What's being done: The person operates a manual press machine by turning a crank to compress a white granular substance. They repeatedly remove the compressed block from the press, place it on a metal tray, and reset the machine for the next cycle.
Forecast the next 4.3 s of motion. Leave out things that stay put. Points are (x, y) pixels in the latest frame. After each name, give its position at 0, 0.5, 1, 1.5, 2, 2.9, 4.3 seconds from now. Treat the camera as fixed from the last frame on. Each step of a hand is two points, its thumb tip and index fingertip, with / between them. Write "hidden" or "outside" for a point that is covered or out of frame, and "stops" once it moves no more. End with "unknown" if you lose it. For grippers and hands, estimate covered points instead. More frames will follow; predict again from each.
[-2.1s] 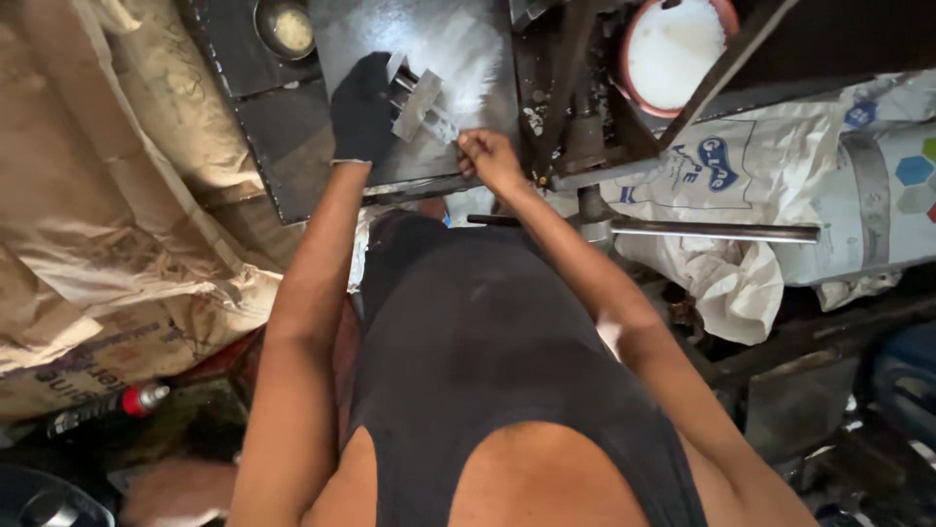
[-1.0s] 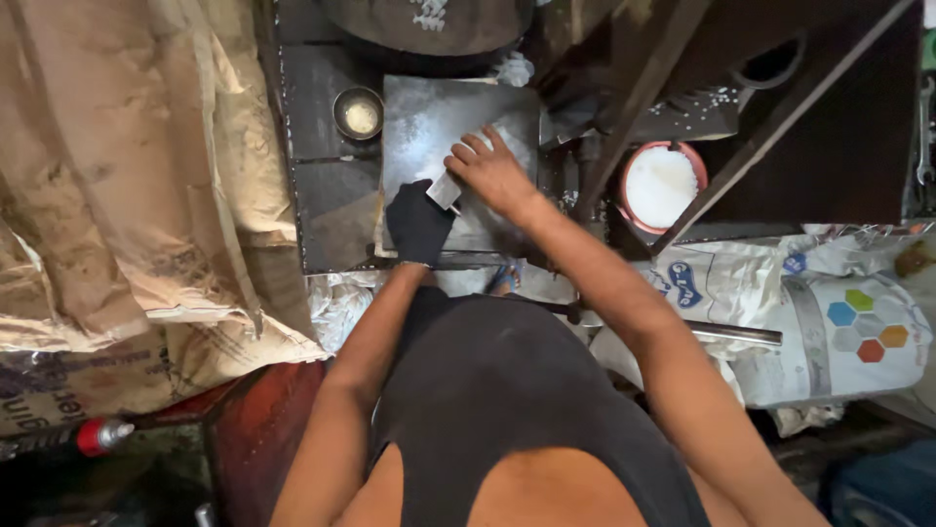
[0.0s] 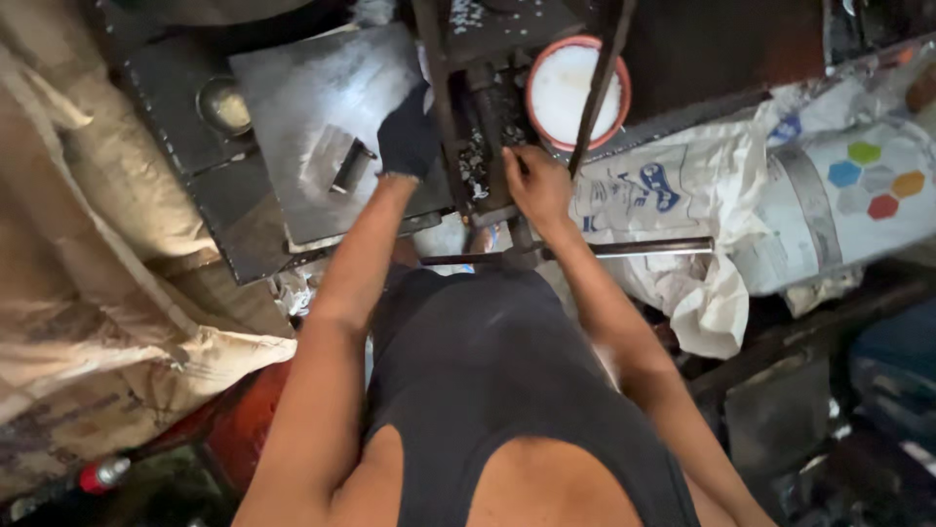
steel mold block with two guide pins: (332, 158) (332, 158) (346, 155) (389, 77) (443, 62) (415, 57) (415, 57)
flat steel mold half: hidden (389, 184) (370, 171) hidden hidden hidden hidden
long steel crank bar: (567, 252) (567, 252) (567, 252) (567, 252) (567, 252) (544, 243) (542, 240)
left hand: (433, 105)/(421, 84) (357, 229)/(334, 208) (357, 187)/(311, 146) (385, 115)/(358, 65) (430, 85)/(414, 57) (360, 159)/(369, 152) (411, 258)/(415, 238)
right hand: (507, 149)/(513, 147) (386, 190)/(412, 141) (369, 174)/(380, 153) (493, 143)/(499, 144) (496, 145)/(506, 162) (555, 249)/(564, 237) (715, 164)/(672, 188)

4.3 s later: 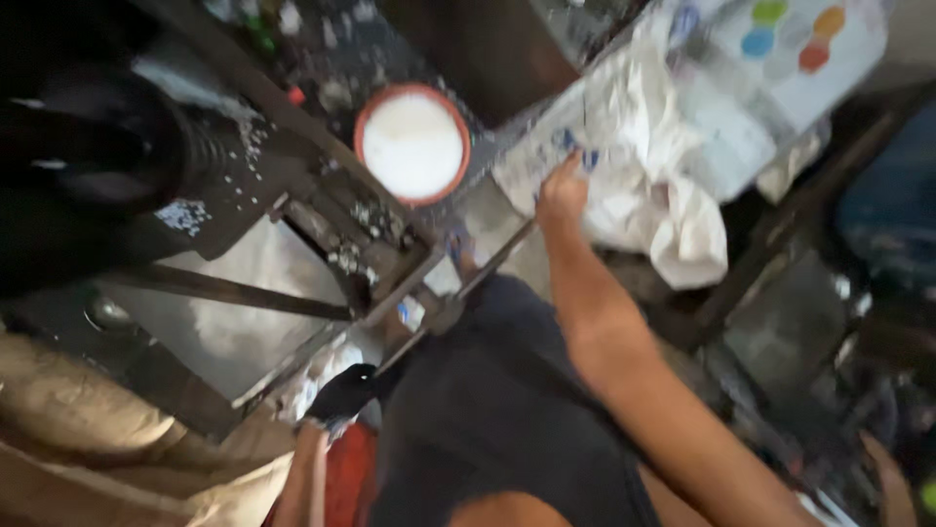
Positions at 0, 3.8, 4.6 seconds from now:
long steel crank bar: (468, 287) (457, 277) (500, 267)
left hand: (357, 368)/(353, 346) (380, 388)/(359, 387) (385, 385)/(376, 383)

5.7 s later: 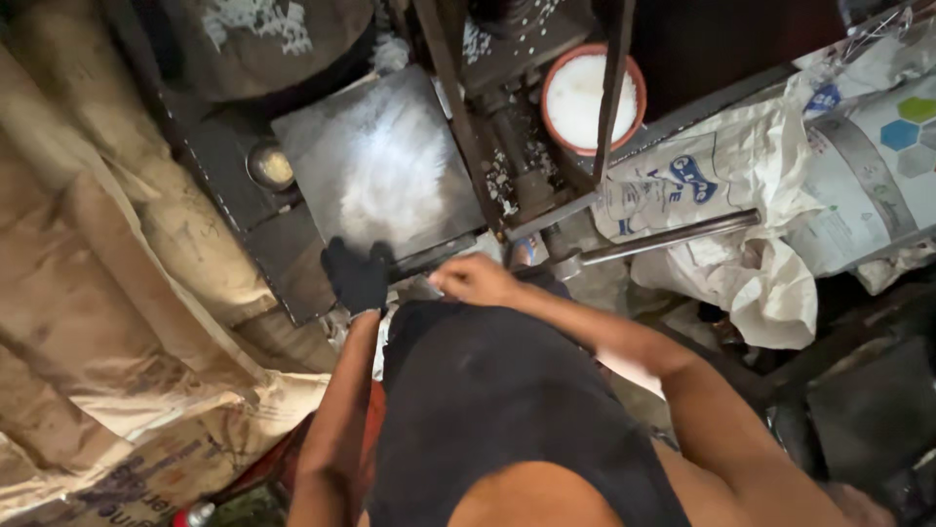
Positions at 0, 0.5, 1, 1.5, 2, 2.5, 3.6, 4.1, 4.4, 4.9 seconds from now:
steel mold block with two guide pins: (442, 100) (430, 121) (418, 143) (406, 166) (399, 167) (400, 172) (398, 179) (389, 179) stops
long steel crank bar: (603, 255) (637, 247) stops
left hand: (382, 247)/(336, 241) (490, 116)/(454, 81) (473, 109)/(447, 76) (418, 190)/(377, 165) (410, 188)/(370, 163) (404, 195)/(375, 166) (414, 198)/(374, 178) (392, 206)/(365, 194) (368, 218)/(372, 213) (369, 215)/(371, 211)
right hand: (443, 278)/(446, 280) (553, 60)/(546, 63) (544, 71)/(540, 72) (531, 63)/(536, 55) (542, 82)/(560, 50) (533, 82)/(536, 74) (611, 85)/(615, 82) (617, 80)/(615, 74) (651, 63)/(641, 76) (547, 77)/(558, 63)

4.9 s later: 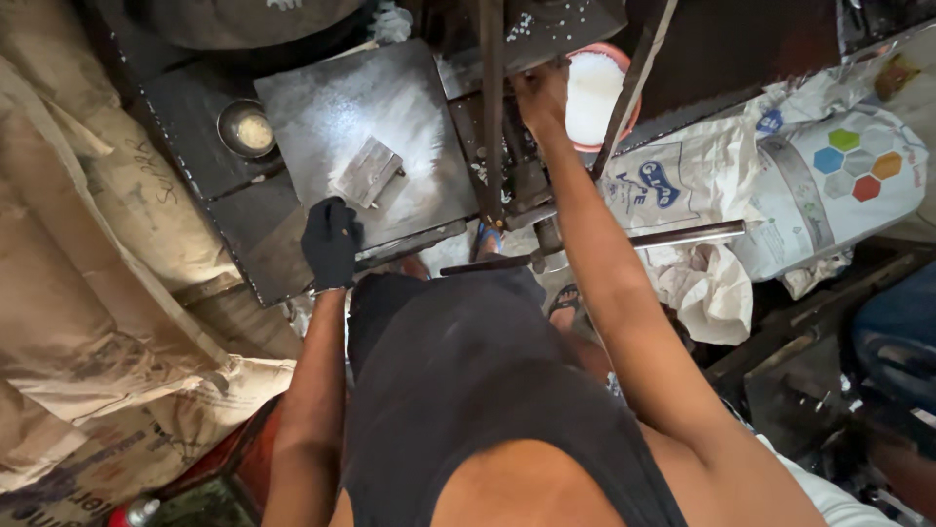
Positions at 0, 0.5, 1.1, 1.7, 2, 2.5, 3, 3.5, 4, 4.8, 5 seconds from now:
steel mold block with two guide pins: (369, 171) (369, 171) (369, 171) (369, 171) (369, 171) (377, 176) (385, 190) (428, 178) (424, 168) (377, 172) (382, 175)
steel plate with core pins: hidden hidden hidden hidden hidden hidden hidden hidden (435, 165) (357, 151) (361, 153)
left hand: (339, 206)/(341, 202) (337, 209)/(341, 203) (368, 257)/(354, 232) (441, 121)/(427, 103) (457, 78)/(446, 57) (403, 210)/(362, 142) (372, 165)/(376, 151) (436, 203)/(411, 133) (430, 198)/(419, 137) (334, 149)/(340, 143) (343, 152)/(344, 142)
right hand: (523, 74)/(534, 60) (467, 200)/(466, 181) (373, 224)/(399, 157) (558, 146)/(553, 150) (556, 127)/(561, 141) (573, 150)/(568, 150) (567, 150)/(564, 153) (563, 153)/(564, 145) (566, 151)/(564, 161) (388, 175)/(389, 183) (411, 188)/(407, 193)

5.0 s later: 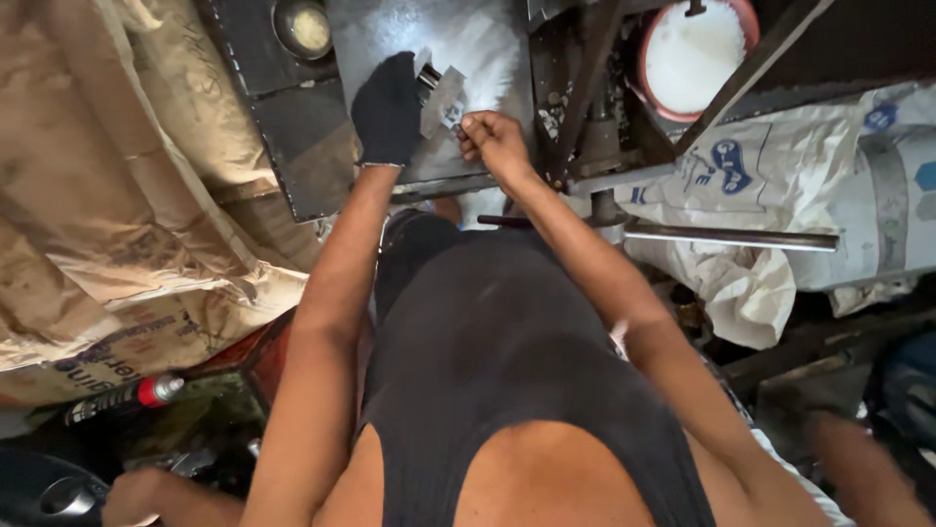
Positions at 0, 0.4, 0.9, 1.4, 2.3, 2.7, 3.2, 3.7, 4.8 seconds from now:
steel mold block with two guide pins: (442, 101) (434, 98) (434, 98) (407, 94) (418, 80) (418, 80) (420, 74) (451, 40) hidden
flat steel mold half: hidden hidden hidden hidden (534, 23) (472, 106) (455, 96) hidden hidden
steel plate with core pins: (424, 72) (404, 78) (409, 75) hidden hidden hidden hidden hidden hidden
white molded plastic piece: (453, 117) (474, 116) outside stops
left hand: (406, 67)/(408, 56) (369, 88)/(376, 74) (440, 143)/(382, 82) (422, 113)/(392, 101) (544, 28)/(531, 9) (464, 132)/(446, 108) (426, 102)/(403, 68) (462, 81)/(435, 29) (548, 11)/outside
right hand: (468, 122)/(461, 127) (490, 133)/(481, 138) (431, 14)/outside (419, 75)/(403, 57) (609, 111)/(613, 114) (510, 136)/(509, 113) (455, 91)/(470, 69) (601, 105)/(603, 101) (603, 100)/(605, 111)

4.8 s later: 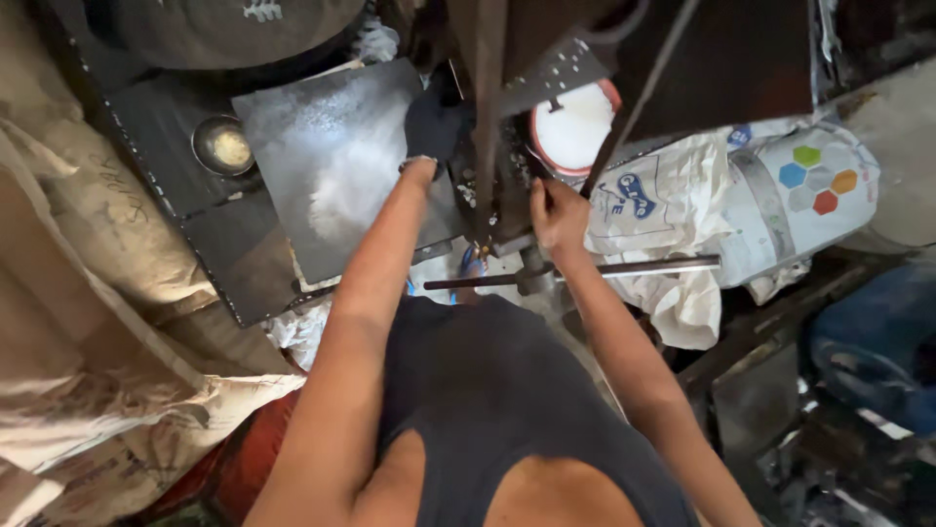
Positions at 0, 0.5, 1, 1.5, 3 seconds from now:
long steel crank bar: (573, 272) (595, 268) (581, 253) (570, 247) (594, 288)
left hand: (469, 102)/(447, 69) (395, 199)/(399, 194) (460, 264)/(467, 255) (422, 315)/(413, 306) (515, 176)/(526, 182)
right hand: (537, 182)/(540, 190) (594, 266)/(604, 257) (584, 227)/(550, 230) (707, 176)/(684, 182) outside

